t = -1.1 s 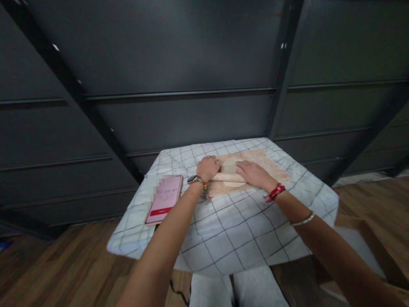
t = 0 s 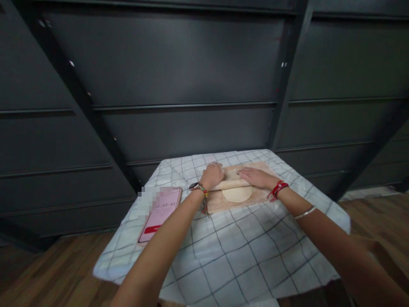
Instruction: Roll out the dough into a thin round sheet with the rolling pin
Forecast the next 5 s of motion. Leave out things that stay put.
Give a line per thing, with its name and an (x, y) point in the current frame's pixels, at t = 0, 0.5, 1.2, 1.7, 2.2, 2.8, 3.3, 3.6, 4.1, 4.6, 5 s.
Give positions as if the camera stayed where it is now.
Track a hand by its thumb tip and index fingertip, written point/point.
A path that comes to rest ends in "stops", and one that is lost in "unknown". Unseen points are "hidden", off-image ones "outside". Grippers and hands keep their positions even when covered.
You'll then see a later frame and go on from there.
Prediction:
wooden rolling pin: (233, 183) (235, 194) (233, 193) (232, 203) (232, 194) (233, 197) (232, 201) (233, 201) (235, 197) (231, 197) (230, 196)
left hand: (222, 169)/(223, 169) (231, 186)/(229, 175) (236, 184)/(233, 178) (241, 189)/(239, 179) (236, 185)/(232, 174) (229, 187)/(225, 180) (232, 189)/(228, 179) (232, 189)/(229, 182) (230, 189)/(226, 180) (223, 184)/(225, 181) (223, 180)/(224, 177)
right hand: (240, 175)/(237, 177) (245, 187)/(238, 181) (243, 183)/(236, 177) (246, 188)/(237, 181) (247, 186)/(239, 179) (247, 187)/(240, 180) (246, 188)/(237, 181) (246, 187)/(238, 179) (248, 188)/(240, 181) (244, 194)/(236, 184) (244, 195)/(237, 187)

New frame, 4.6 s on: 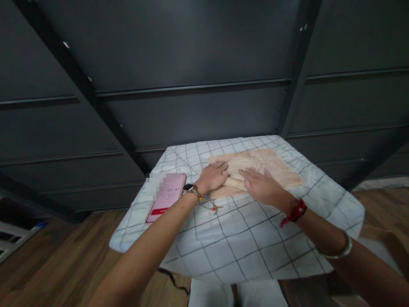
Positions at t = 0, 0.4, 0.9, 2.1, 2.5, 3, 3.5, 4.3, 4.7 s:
left hand: (226, 170)/(228, 167) (226, 166)/(228, 164) (227, 166)/(230, 163) (228, 162)/(231, 162) (229, 160)/(232, 160) (229, 160)/(231, 159) (226, 157)/(225, 159) (232, 167)/(230, 162) (236, 178)/(234, 175)
right hand: (248, 180)/(240, 171) (248, 182)/(240, 174) (241, 188)/(234, 175) (239, 190)/(231, 179) (240, 189)/(235, 177) (242, 190)/(237, 177) (245, 181)/(239, 171) (246, 173)/(238, 167) (248, 173)/(241, 168)

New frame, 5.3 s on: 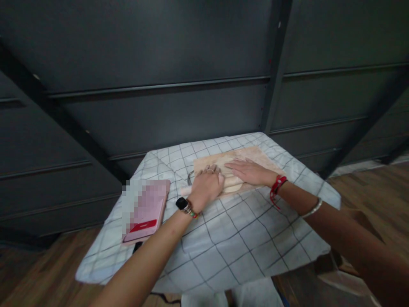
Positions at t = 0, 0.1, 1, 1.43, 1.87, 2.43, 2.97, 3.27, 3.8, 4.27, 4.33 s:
wooden rolling pin: (221, 184) (221, 182) (223, 187) (223, 180) (223, 185) (226, 173) (226, 172) (224, 173) (225, 178) stops
left hand: (221, 175)/(220, 173) (220, 173)/(218, 173) (227, 177)/(223, 174) (227, 175)/(224, 176) (228, 178)/(224, 174) (211, 169)/(209, 166) (217, 163)/(222, 158) unknown
right hand: (233, 173)/(224, 167) (232, 171)/(224, 164) (236, 174)/(226, 167) (236, 170)/(228, 165) (238, 175)/(230, 168) (240, 175)/(241, 168) (234, 173)/(233, 173) (236, 175)/(232, 173) (235, 184)/(232, 176) (234, 178)/(229, 173) (234, 177)/(229, 174)

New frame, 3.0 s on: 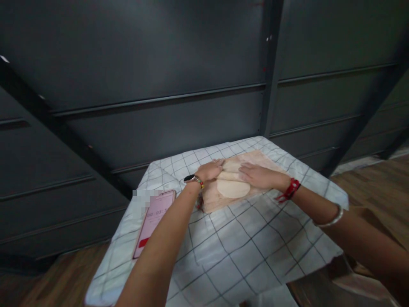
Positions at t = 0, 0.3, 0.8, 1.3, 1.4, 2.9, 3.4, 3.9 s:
wooden rolling pin: (231, 177) (229, 178) (231, 183) (230, 183) (230, 183) (226, 184) (226, 186) (226, 188)
right hand: (239, 178)/(238, 178) (241, 179)/(237, 177) (242, 188)/(238, 180) (240, 182)/(234, 178) (240, 182)/(234, 178) (231, 182)/(224, 176) unknown

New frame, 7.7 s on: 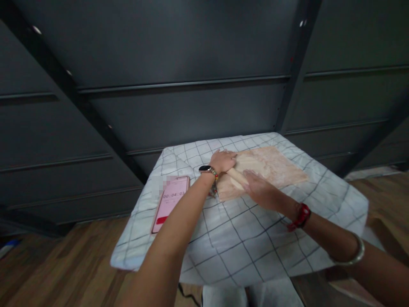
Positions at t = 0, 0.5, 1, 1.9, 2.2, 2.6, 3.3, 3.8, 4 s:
wooden rolling pin: (238, 177) (236, 177) (236, 178) (237, 177) (231, 179) (234, 178) (229, 181) (239, 171) (245, 169)
left hand: (233, 161)/(236, 160) (232, 162)/(234, 162) (228, 163)/(231, 163) (227, 163)/(229, 163) (228, 163)/(230, 160) (228, 163)/(230, 159) (224, 162)/(228, 158) (224, 160)/(227, 155) (230, 160)/(233, 154)
right hand: (246, 187)/(239, 178) (243, 188)/(239, 177) (245, 189)/(238, 179) (246, 186)/(238, 177) (244, 195)/(232, 180) (245, 189)/(237, 181) (238, 201)/(226, 189) (262, 177)/(244, 171) (260, 171)/(248, 164)

